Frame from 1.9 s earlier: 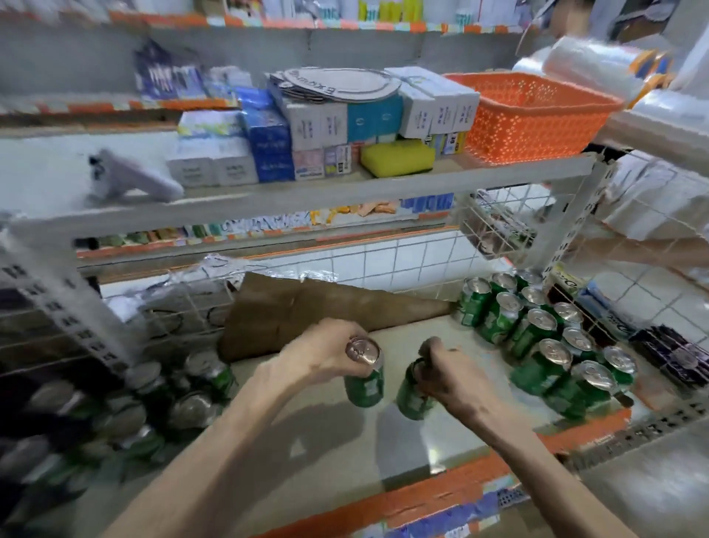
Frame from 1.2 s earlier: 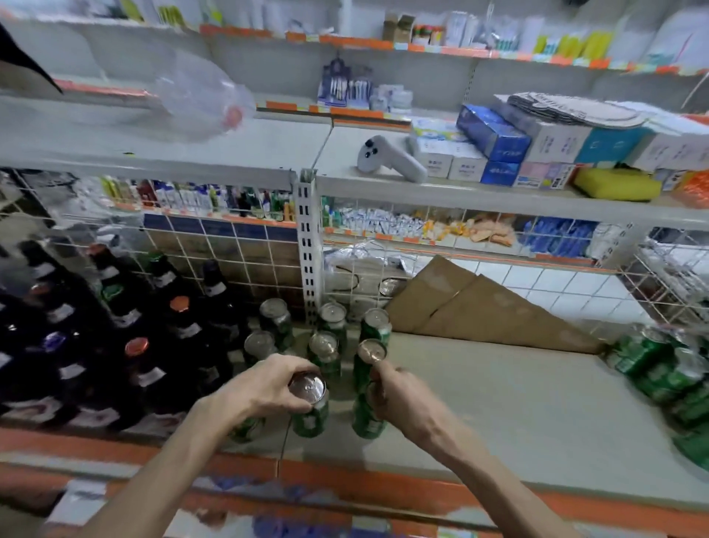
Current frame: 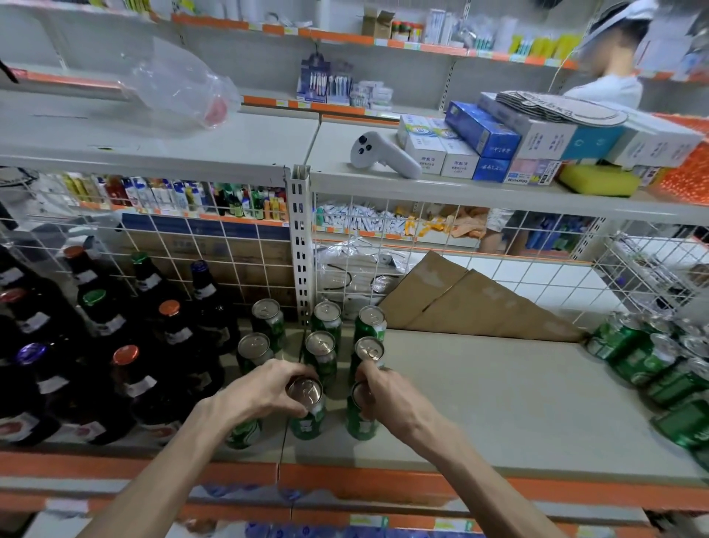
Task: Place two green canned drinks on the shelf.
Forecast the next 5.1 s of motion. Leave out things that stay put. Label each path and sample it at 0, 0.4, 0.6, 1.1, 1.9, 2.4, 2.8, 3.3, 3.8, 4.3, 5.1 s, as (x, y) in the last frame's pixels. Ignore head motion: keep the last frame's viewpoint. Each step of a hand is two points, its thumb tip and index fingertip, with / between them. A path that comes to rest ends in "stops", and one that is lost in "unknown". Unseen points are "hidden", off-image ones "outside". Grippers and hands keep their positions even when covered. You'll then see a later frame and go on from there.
green drink can: (694, 418) (694, 418) (694, 418) (694, 418) (680, 415) (496, 336) (431, 333) (431, 330) (418, 332) stops
green drink can: outside outside outside outside outside (548, 356) (481, 340) (473, 335) (462, 337) (458, 340) (455, 337)
left hand: (307, 411)/(319, 370) (333, 399)/(341, 356) (414, 381)/(423, 357) (618, 382)/(619, 366) outside (519, 325)/(518, 311) (448, 322)/(443, 308) (445, 322)/(442, 302) (430, 323)/(429, 304) (427, 327)/(427, 308) (423, 332)/(422, 306)
right hand: (371, 395)/(368, 382) (383, 394)/(385, 355) (449, 388)/(459, 362) (687, 410)/(707, 401) outside (585, 347)/(580, 339) (503, 328)/(496, 312) (478, 305)/(492, 306) (470, 318)/(483, 307) (461, 321)/(476, 309) (459, 320)/(472, 309)

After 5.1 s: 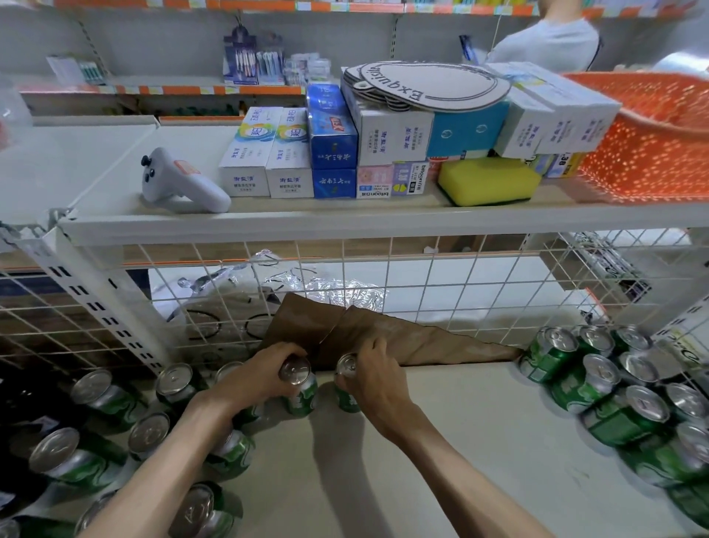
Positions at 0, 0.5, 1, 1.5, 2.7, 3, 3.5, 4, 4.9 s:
green drink can: (584, 383) (584, 383) (582, 384) (574, 388) (294, 488) (277, 473) (295, 436) (292, 444) hidden
green drink can: (626, 416) (626, 416) (616, 416) (609, 421) (383, 486) (365, 484) (347, 447) stops
left hand: (299, 389)/(305, 351) (476, 350)/(478, 335) (606, 388)/(605, 356) (597, 392)/(598, 357) (306, 490)/(281, 479) (287, 478)/(275, 442) (307, 439)/(293, 421) (300, 446)/(287, 427) (380, 419)/(378, 391)
right hand: (341, 371)/(362, 350) (549, 383)/(575, 375) (650, 410)/(672, 393) (626, 413)/(637, 391) (373, 454)/(425, 491) (352, 460)/(392, 487) (334, 433)/(360, 416) (331, 437)/(359, 406) (419, 441)/(447, 419)

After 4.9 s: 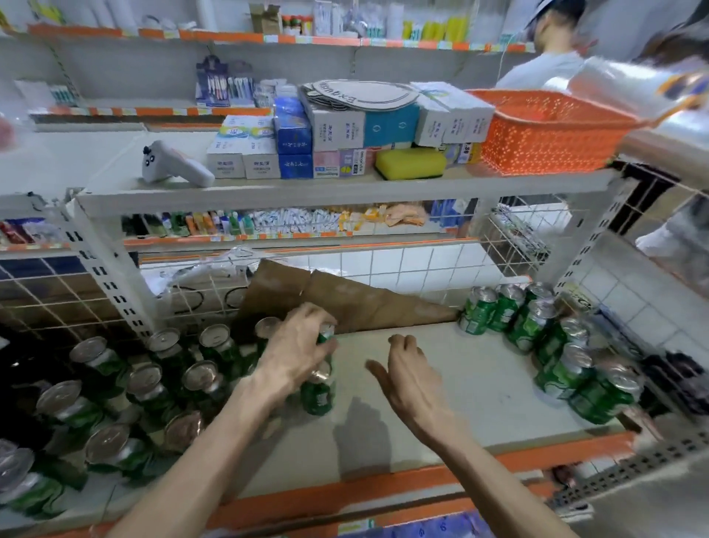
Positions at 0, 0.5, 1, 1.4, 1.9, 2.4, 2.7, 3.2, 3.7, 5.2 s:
green drink can: (564, 373) (564, 373) (573, 372) (494, 373) (304, 420) (235, 449) (244, 437) (267, 434) (263, 437) hidden
green drink can: (606, 395) (606, 395) (594, 398) (551, 396) (393, 419) (341, 435) (338, 425) (323, 429) (313, 433) hidden
left hand: (337, 341)/(336, 323) (554, 351)/(554, 323) (574, 365)/(594, 340) (506, 371)/(502, 351) (314, 418)/(301, 399) (245, 426)/(215, 425) (257, 419)/(223, 412) (280, 419)/(249, 408) (273, 432)/(245, 407) (485, 308)/(490, 290)
right hand: (368, 356)/(391, 344) (622, 378)/(653, 359) (601, 386)/(617, 374) (555, 374)/(591, 388) (383, 410)/(413, 409) (325, 419)/(367, 426) (322, 412)/(356, 410) (311, 414)/(333, 402) (300, 421)/(315, 414) (569, 340)/(573, 328)

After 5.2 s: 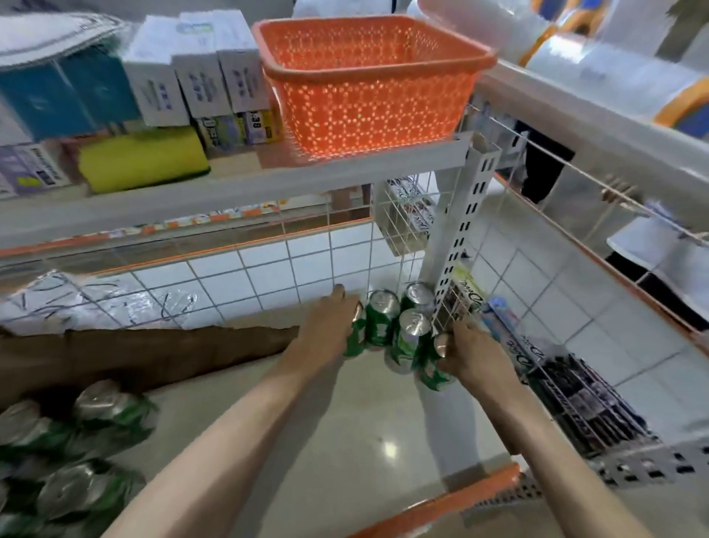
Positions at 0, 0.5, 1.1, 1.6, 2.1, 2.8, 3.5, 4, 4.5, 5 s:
green drink can: (353, 331) (291, 367) (162, 396) (172, 393) (179, 392) (177, 386) stops
green drink can: (439, 363) (378, 371) (232, 387) (236, 375) (236, 375) (243, 368) stops
green drink can: (381, 317) (381, 317) (381, 317) (381, 317) (381, 317) (381, 317) (384, 318) (377, 337) (239, 408) (107, 517)
green drink can: (410, 338) (410, 338) (410, 338) (410, 338) (410, 338) (410, 338) (410, 336) (412, 350) (332, 381) (224, 470)
left hand: (347, 329)/(355, 303) (285, 362)/(291, 331) (148, 399)/(171, 357) (155, 399)/(187, 360) (162, 397)/(196, 361) (253, 337)/(269, 316) (387, 324)/(387, 286) (385, 340)/(384, 314) (236, 409)/(245, 364) (100, 533)/(113, 466)
right hand: (444, 361)/(450, 343) (370, 360)/(397, 360) (219, 382)/(246, 371) (235, 368)/(237, 358) (237, 364)/(228, 347) (328, 333)/(329, 306) (406, 338)/(419, 319) (413, 348)/(421, 333) (331, 375)/(333, 355) (216, 471)/(216, 436)

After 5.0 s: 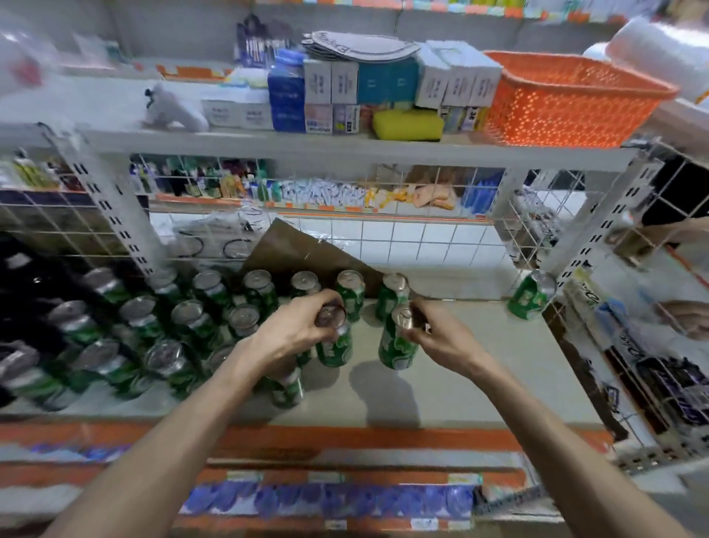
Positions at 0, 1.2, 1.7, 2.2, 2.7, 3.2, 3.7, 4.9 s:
green drink can: (332, 336) (351, 330) (350, 328) (353, 330) (355, 329) (352, 330) stops
green drink can: (531, 295) (531, 295) (531, 295) (531, 295) (531, 295) (527, 295) (488, 307) (366, 378)
left hand: (338, 337)/(343, 306) (354, 332)/(362, 304) (354, 330)/(359, 303) (353, 339)/(362, 305) (371, 313)/(363, 286) (360, 318)/(355, 302) (385, 319)/(380, 293) (304, 367)/(305, 347)
right hand: (404, 330)/(402, 313) (399, 341)/(401, 308) (403, 334)/(394, 309) (402, 334)/(397, 301) (532, 295)/(568, 296) (528, 285)/(541, 290) (481, 292)/(503, 294) (349, 371)/(374, 353)

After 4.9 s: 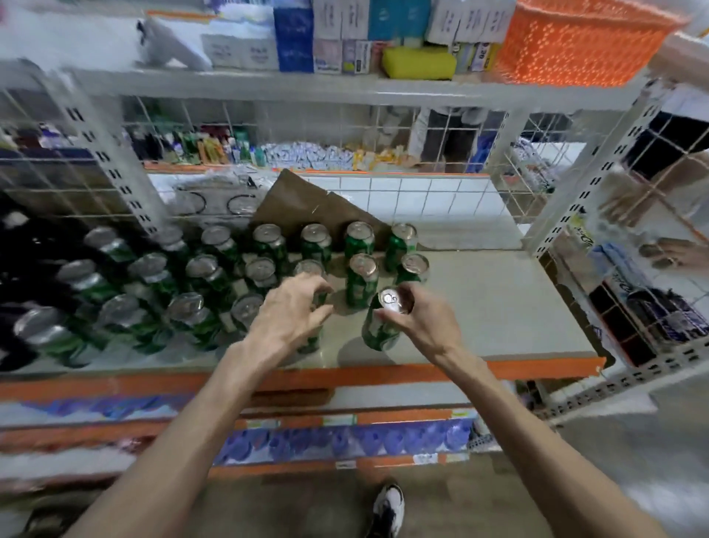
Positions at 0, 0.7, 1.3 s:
green drink can: (383, 319) (366, 316) (362, 323)
left hand: (330, 308)/(328, 291) (274, 326)/(279, 315) (291, 317)/(295, 305)
right hand: (373, 309)/(394, 294) (367, 321)/(365, 288) (364, 324)/(361, 290)

